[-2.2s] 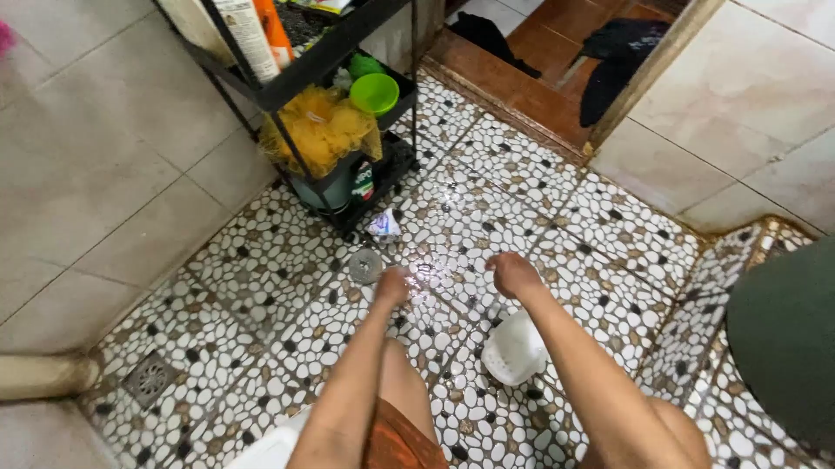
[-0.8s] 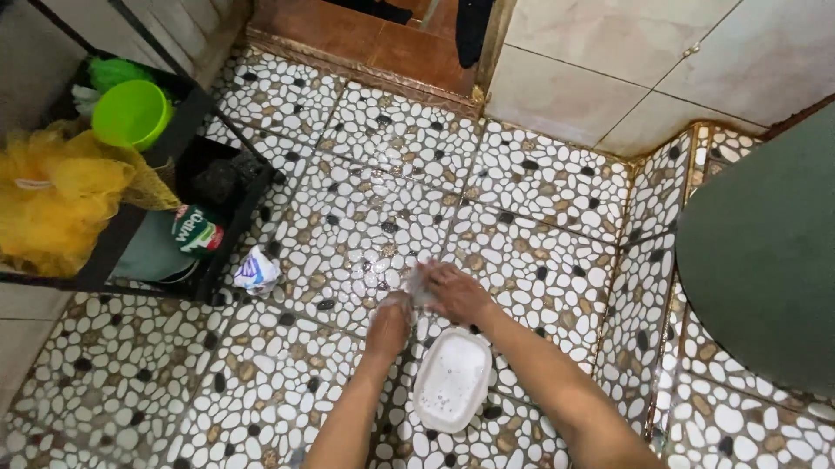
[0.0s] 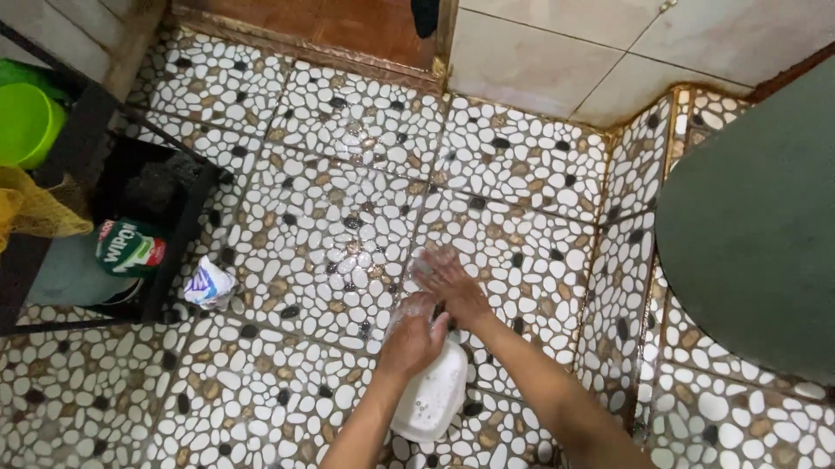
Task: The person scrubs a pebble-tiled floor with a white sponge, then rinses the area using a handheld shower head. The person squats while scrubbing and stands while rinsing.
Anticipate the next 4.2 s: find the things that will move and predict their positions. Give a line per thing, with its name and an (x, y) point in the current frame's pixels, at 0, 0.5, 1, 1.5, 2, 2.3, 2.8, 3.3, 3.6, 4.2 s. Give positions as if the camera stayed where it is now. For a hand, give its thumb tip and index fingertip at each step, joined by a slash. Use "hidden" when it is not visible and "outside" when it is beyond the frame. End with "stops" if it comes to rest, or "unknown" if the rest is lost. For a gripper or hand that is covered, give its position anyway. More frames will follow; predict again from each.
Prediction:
small grey-white sponge: (425, 267) (419, 264) (438, 250) (430, 236) (465, 214) (481, 212) (444, 220) (412, 205) (541, 140) (555, 133)
left hand: (452, 314)/(441, 301) (440, 303)/(435, 296) (399, 288)/(375, 262) (400, 288)/(375, 265) (401, 285)/(375, 263) (407, 281)/(376, 260) (403, 285)/(374, 257) stops
right hand: (428, 298)/(414, 276) (412, 294)/(397, 262) (428, 267)/(420, 247) (422, 248)/(414, 228) (456, 228)/(450, 206) (469, 225)/(474, 223) (448, 227)/(433, 233) (411, 218)/(389, 197) (531, 142)/(549, 127) (550, 147)/(571, 116)

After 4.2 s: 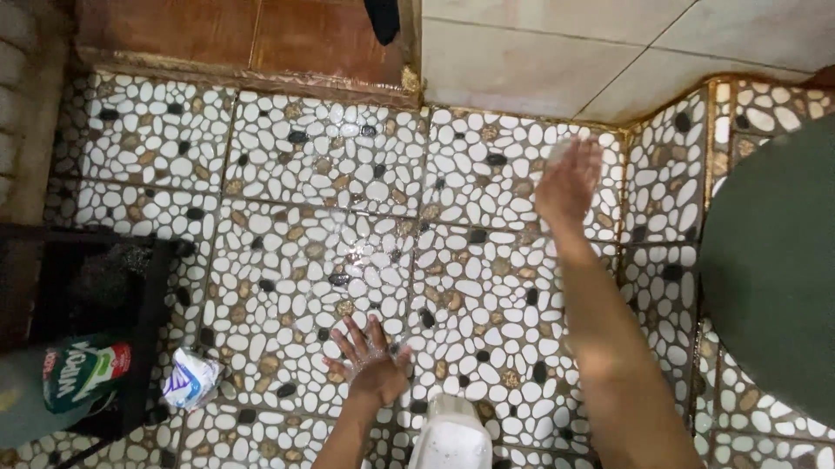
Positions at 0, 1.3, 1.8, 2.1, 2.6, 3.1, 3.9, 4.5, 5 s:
small grey-white sponge: (566, 156) (555, 159) (489, 222) (555, 207) (497, 182) (424, 223) (533, 199) (467, 243) (513, 197)
left hand: (408, 345)/(369, 315) (408, 349)/(371, 315) (412, 346)/(370, 314) (410, 346)/(372, 315) (414, 346)/(373, 319) (413, 346)/(376, 320) (410, 349)/(372, 315) (406, 356)/(376, 309) (435, 304)/(402, 267)
right hand: (561, 171)/(583, 131) (547, 174)/(562, 145) (484, 215)/(475, 236) (558, 226)/(532, 192) (482, 203)/(485, 171) (429, 251)/(404, 225) (535, 189)/(509, 195) (467, 284)/(451, 229) (510, 199)/(522, 176)

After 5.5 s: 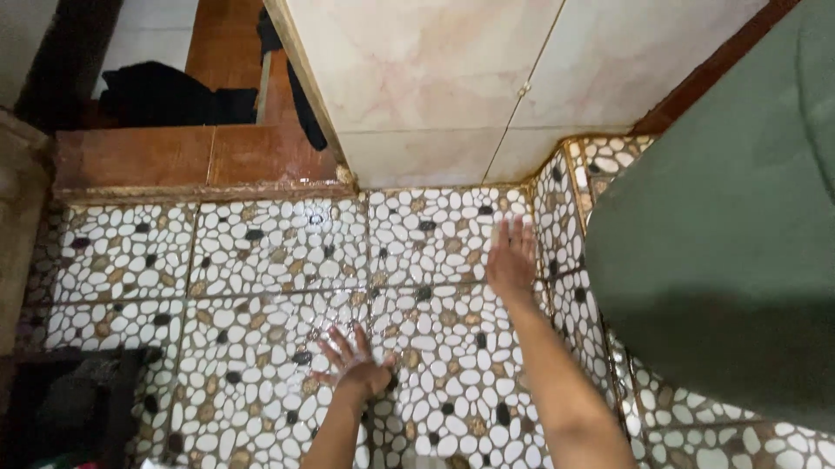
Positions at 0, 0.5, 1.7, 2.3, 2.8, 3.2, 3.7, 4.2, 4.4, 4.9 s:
small grey-white sponge: (510, 237) (467, 234) (372, 221) (387, 205) (415, 206) (461, 200) (375, 264) (501, 251) (398, 287) (430, 299)
left hand: (393, 352)/(354, 323) (395, 350)/(355, 316) (393, 345)/(356, 315) (395, 343)/(357, 314) (396, 348)/(355, 311) (398, 347)/(357, 313) (399, 342)/(359, 316) (385, 348)/(357, 319) (361, 358)/(349, 327) (433, 429)/(420, 379)
right hand: (494, 246)/(505, 216) (480, 258)/(457, 228) (356, 216)/(367, 212) (385, 206)/(377, 199) (429, 228)/(404, 197) (469, 227)/(460, 207) (379, 291)/(362, 271) (487, 267)/(496, 242) (396, 308)/(387, 284) (425, 319)/(424, 291)

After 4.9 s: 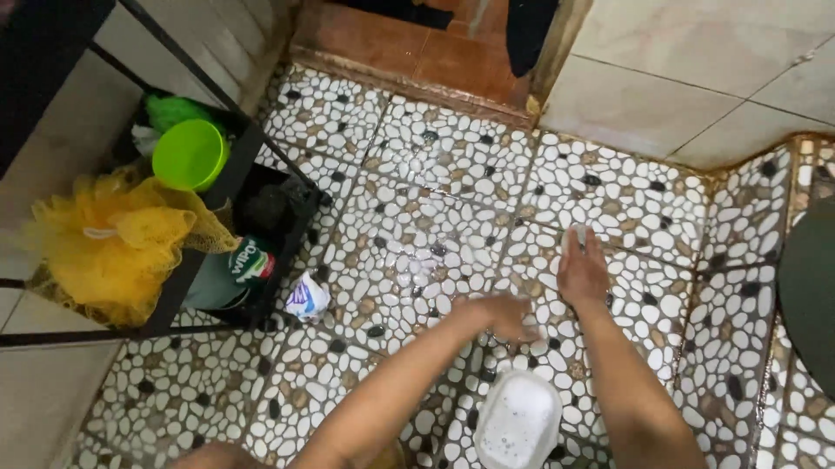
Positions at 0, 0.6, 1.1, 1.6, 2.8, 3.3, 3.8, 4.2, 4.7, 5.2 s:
small grey-white sponge: (577, 241) (510, 254) (536, 236) (507, 238) (498, 197) (492, 208) (498, 251) (495, 269) (500, 263) (504, 234)
white plastic soap tub: (518, 419) (506, 385) (443, 323) stops
left hand: (544, 345)/(532, 308) (496, 345)/(508, 334) (441, 281)/(449, 275) (444, 282)/(449, 270) unknown
right hand: (564, 256)/(571, 232) (504, 273)/(499, 245) (522, 253)/(527, 224) (497, 256)/(494, 231) (489, 212)/(487, 189) (487, 231)/(483, 204) (495, 276)/(488, 240) (504, 306)/(484, 261) (498, 300)/(484, 257) (499, 246)/(500, 223)

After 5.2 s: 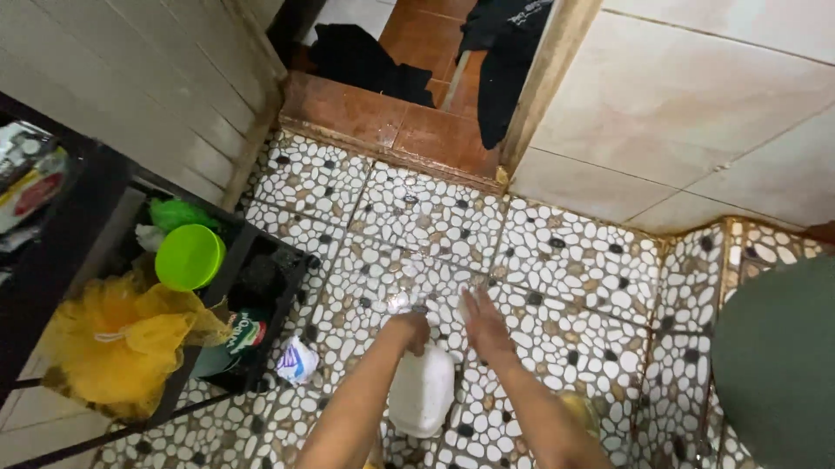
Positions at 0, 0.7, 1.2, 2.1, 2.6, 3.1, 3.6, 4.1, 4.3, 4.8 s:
small grey-white sponge: (471, 300) (498, 225) (427, 250) (461, 228) (450, 219) (385, 272) (415, 228) (444, 203) (396, 233) (412, 194)
left hand: (418, 356)/(422, 344) (417, 305)/(413, 295) (403, 303)/(393, 299) (391, 338)/(383, 309) (389, 344)/(383, 302) (391, 340)/(383, 299) (389, 342)/(383, 299) (379, 339)/(385, 296) stops
right hand: (467, 313)/(468, 288) (486, 244)/(489, 218) (432, 261)/(420, 242) (453, 244)/(451, 221) (434, 233)/(442, 224) (390, 280)/(377, 258) (412, 244)/(411, 222) (430, 225)/(430, 203) (396, 246)/(386, 227) (400, 212)/(398, 191)

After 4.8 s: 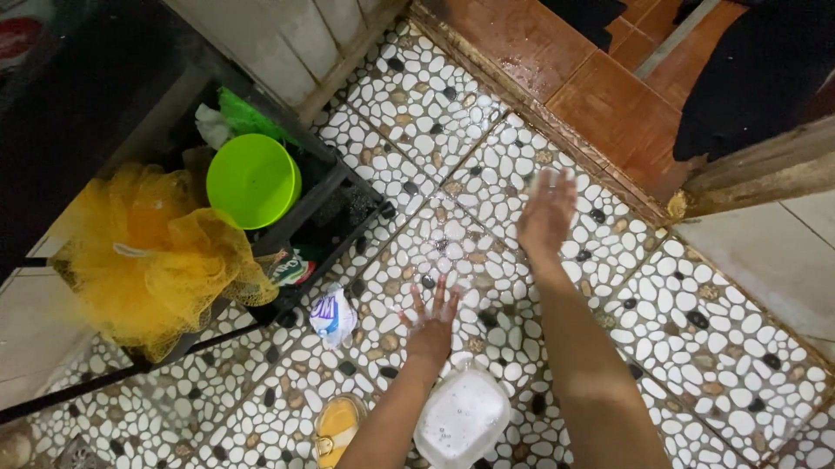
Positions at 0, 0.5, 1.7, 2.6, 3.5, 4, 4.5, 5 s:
small grey-white sponge: (549, 186) (458, 196) (470, 330) (535, 346) (485, 344) (496, 324) (412, 348) (388, 360)
white plastic soap tub: (462, 417) (462, 417) (449, 428) (422, 460) outside outside outside outside
left hand: (431, 335)/(455, 292) (429, 333)/(453, 291) (473, 363)/(463, 354) (447, 438)/(450, 415) (416, 452)/(423, 420) (417, 449)/(422, 420) (407, 462)/(412, 439) (356, 364)/(346, 360)
right hand: (521, 203)/(531, 173) (468, 207)/(469, 198) (463, 357)/(453, 328) (519, 359)/(532, 332) (480, 370)/(468, 326) (481, 342)/(490, 308) (416, 369)/(410, 338) (390, 392)/(382, 350)

